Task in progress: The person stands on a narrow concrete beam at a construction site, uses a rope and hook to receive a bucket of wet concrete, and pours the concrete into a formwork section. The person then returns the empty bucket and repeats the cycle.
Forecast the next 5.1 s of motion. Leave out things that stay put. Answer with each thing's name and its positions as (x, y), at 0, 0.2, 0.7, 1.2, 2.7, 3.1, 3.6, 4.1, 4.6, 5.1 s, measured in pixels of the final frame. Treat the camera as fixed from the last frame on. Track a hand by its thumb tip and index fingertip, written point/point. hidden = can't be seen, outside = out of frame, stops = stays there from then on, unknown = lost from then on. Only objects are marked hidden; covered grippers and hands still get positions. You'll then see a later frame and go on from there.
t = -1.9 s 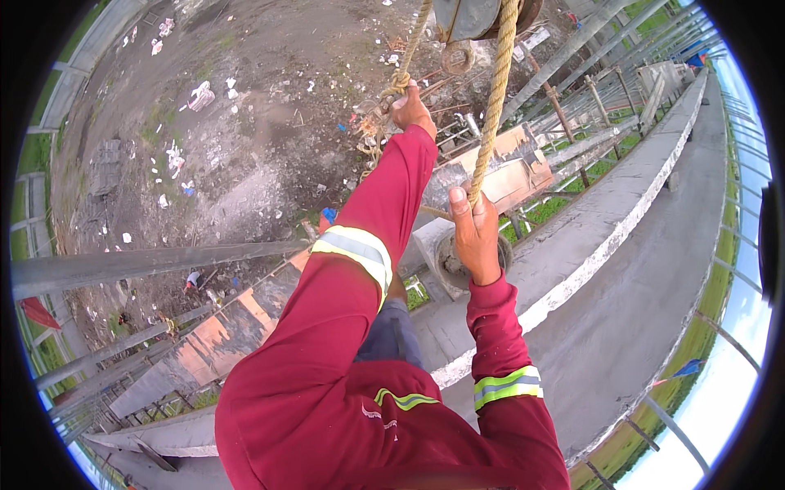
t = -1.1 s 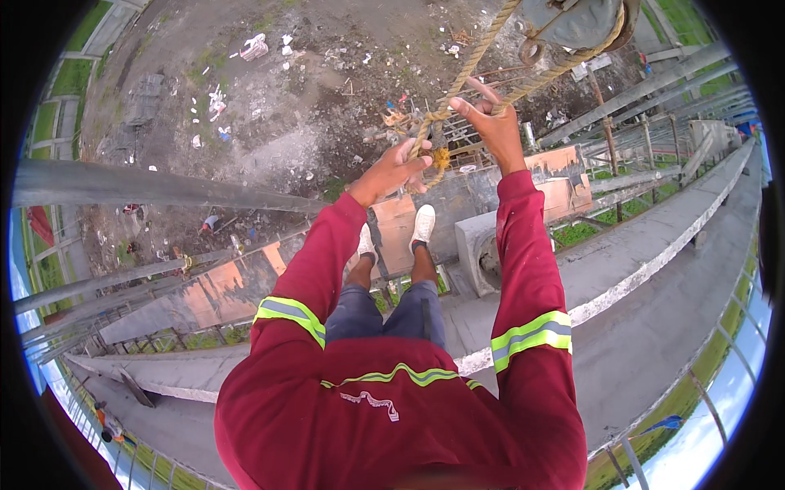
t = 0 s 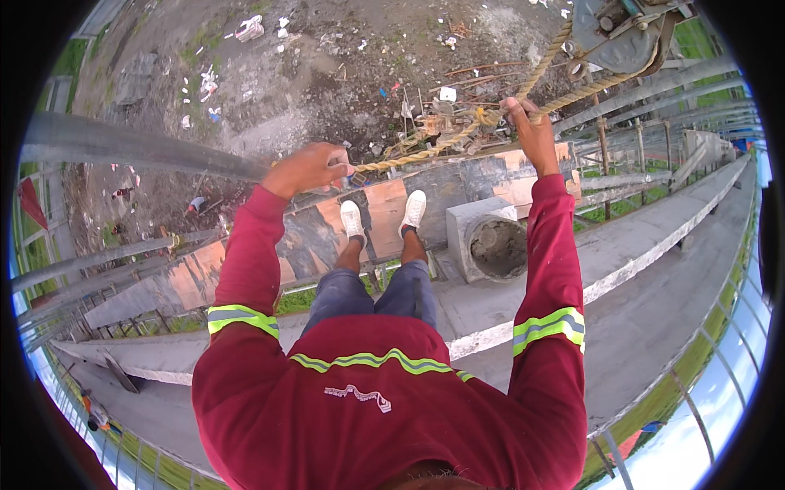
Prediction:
yellow hoist rope with hook: (472, 126) (473, 128) (490, 153) (504, 150) (468, 141) (450, 136) (455, 131) (439, 132) (439, 127) (450, 159)
left hand: (354, 168)/(340, 172) (348, 147)/(340, 161) (454, 150)/(453, 140) (477, 153)/(480, 136) (384, 175)/(384, 177) (372, 123)/(370, 125) (333, 149)/(340, 142) (349, 168)/(353, 170) (400, 169)/(405, 171) (401, 125)/(409, 112)
right hand: (511, 101)/(503, 107) (511, 107)/(512, 113) (513, 134)/(505, 144) (521, 131)/(515, 146) (487, 119)/(479, 131) (489, 111)/(485, 129) (496, 105)/(489, 123) (462, 105)/(453, 120) (461, 105)/(453, 118) (470, 130)/(464, 148)

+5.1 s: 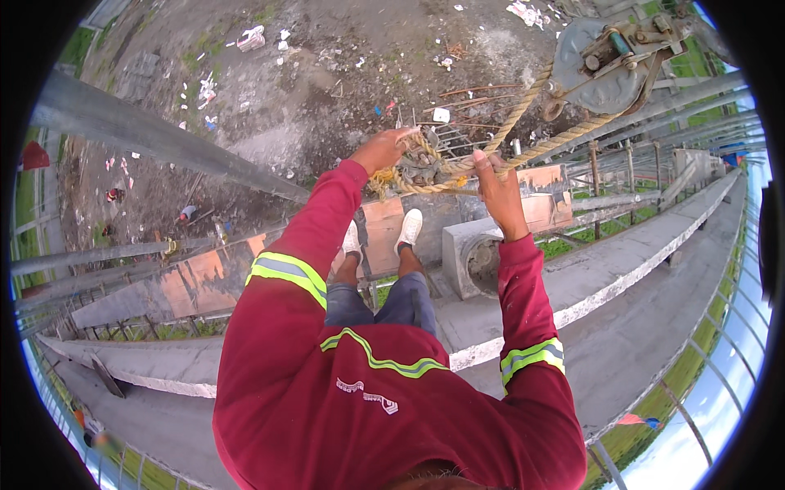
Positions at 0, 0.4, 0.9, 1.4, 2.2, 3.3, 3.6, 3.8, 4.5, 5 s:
yellow hoist rope with hook: (456, 179) (466, 181) (464, 185) (461, 184) (453, 145) (457, 123) (461, 134) (463, 137) (409, 87) (430, 100)
left hand: (409, 145)/(417, 133) (424, 154)/(426, 144) (420, 168)/(424, 154) (428, 132)/(441, 123) (457, 184)/(448, 181) (340, 203)/(337, 198) (438, 157)/(439, 122) (469, 149)/(459, 145) (413, 107)/(404, 128) (430, 120)/(425, 148)
right hand: (479, 153)/(471, 170) (490, 164)/(482, 176) (488, 167)/(483, 179) (483, 168)/(474, 173) (465, 129)/(453, 138) (490, 109)/(476, 118) (480, 124)/(468, 131) (485, 138)/(474, 142) (529, 144)/(529, 135) (501, 281)/(492, 278)

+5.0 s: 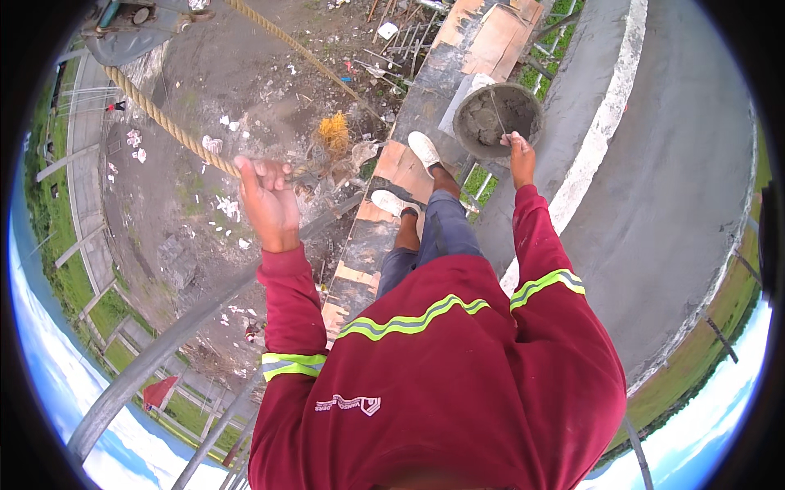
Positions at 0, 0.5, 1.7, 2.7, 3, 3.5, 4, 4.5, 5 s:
yellow hoist rope with hook: (215, 159) (190, 163) (210, 147) (309, 89) (282, 76) (323, 25) (288, 25) stops
gray concrete bucket: (497, 120) (425, 137) (344, 144) (287, 81) (305, 81) (330, 125) (310, 178) (293, 185) (295, 181)
left hand: (235, 161)/(259, 174) (207, 161)/(237, 176) (227, 151)/(249, 160) (351, 171)/(355, 166) (261, 243)/(232, 245) (153, 313)/(153, 324) (156, 312)/(154, 326) (156, 316)/(153, 329) (166, 305)/(163, 336)
right hand: (514, 133)/(507, 136) (434, 139)/(428, 142) (235, 20)/outside (287, 130)/(305, 147) (286, 108)/(302, 124) (320, 67)/(339, 79) (309, 44)/(321, 75) (318, 39)/(324, 73) (307, 30)/(316, 64)

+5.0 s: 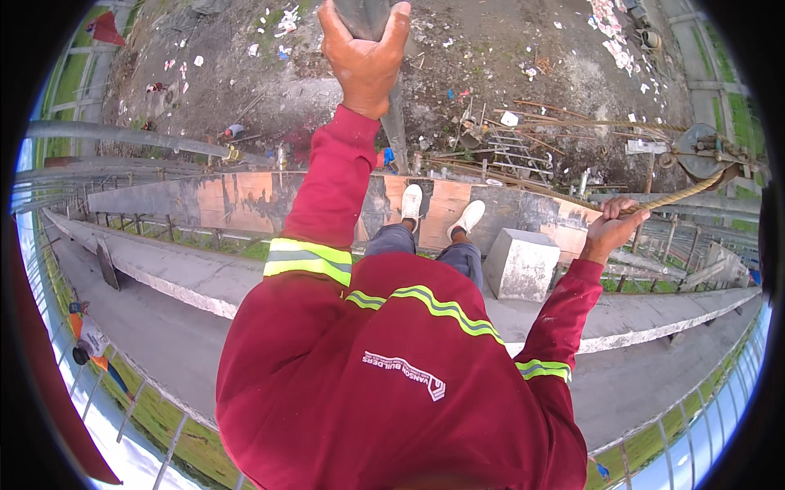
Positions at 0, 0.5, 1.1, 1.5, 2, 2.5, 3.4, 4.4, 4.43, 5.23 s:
yellow hoist rope with hook: (653, 205) (651, 200) (653, 207) (669, 226) (630, 207) (631, 208) (645, 212) (649, 207) (649, 210) (635, 226)
gray concrete bucket: (470, 138) (459, 144) (488, 154) (474, 162) hidden hidden hidden hidden hidden hidden
left hand: (390, 16)/(323, 3) (414, 15)/outside (383, 20)/(306, 6) (386, 22)/(309, 9) (384, 25)/(311, 12) (386, 21)/(312, 2) (378, 22)/(304, 8) (401, 10)/outside stops
right hand: (651, 217)/(624, 207) (647, 212)/(620, 205) (647, 219)/(622, 210) (677, 241)/(648, 221) (619, 205)/(601, 216) (619, 205)/(600, 215) (638, 221)/(613, 215) (644, 217)/(618, 214) (641, 219)/(615, 216) (633, 236)/(606, 229)

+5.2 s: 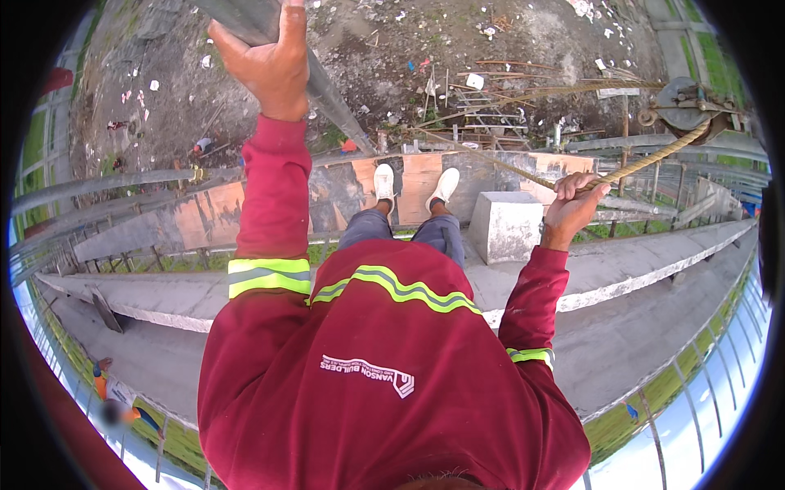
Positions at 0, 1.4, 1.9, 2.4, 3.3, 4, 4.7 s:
yellow hoist rope with hook: (616, 176) (630, 175) (609, 146) (575, 141) hidden hidden hidden
left hand: outside (302, 4)/(240, 5) (306, 14)/(224, 17) outside (286, 289)/(278, 296) (240, 298)/(241, 321) (260, 299)/(260, 320)
right hand: (615, 187)/(584, 183) (628, 189)/(599, 185) (589, 145)/(584, 143) outside outside outside (111, 220)/(117, 204)

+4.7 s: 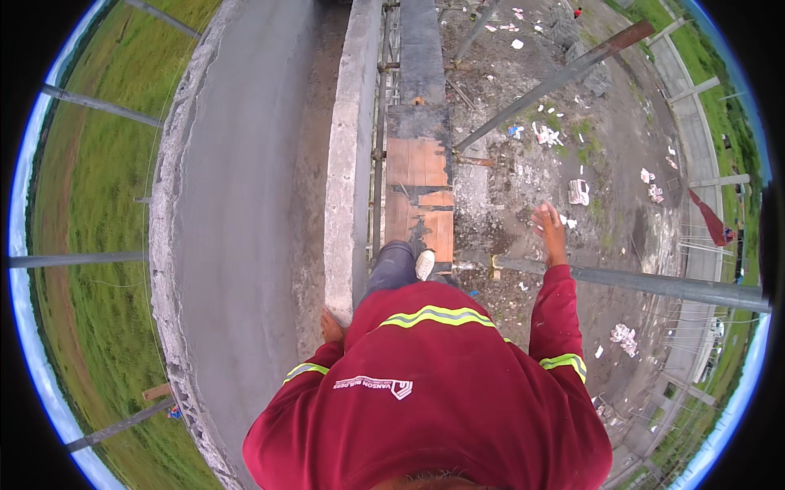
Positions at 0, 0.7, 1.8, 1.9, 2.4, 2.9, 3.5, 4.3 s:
left hand: (352, 322)/(319, 305) (363, 91)/(340, 80) (369, 41)/(344, 31) (369, 42)/(344, 32) (371, 51)/(343, 47) outside outside outside
right hand: (545, 208)/(545, 203) (618, 47)/(632, 66) (610, 43)/(633, 59) (573, 1)/(596, 14) outside outside outside outside

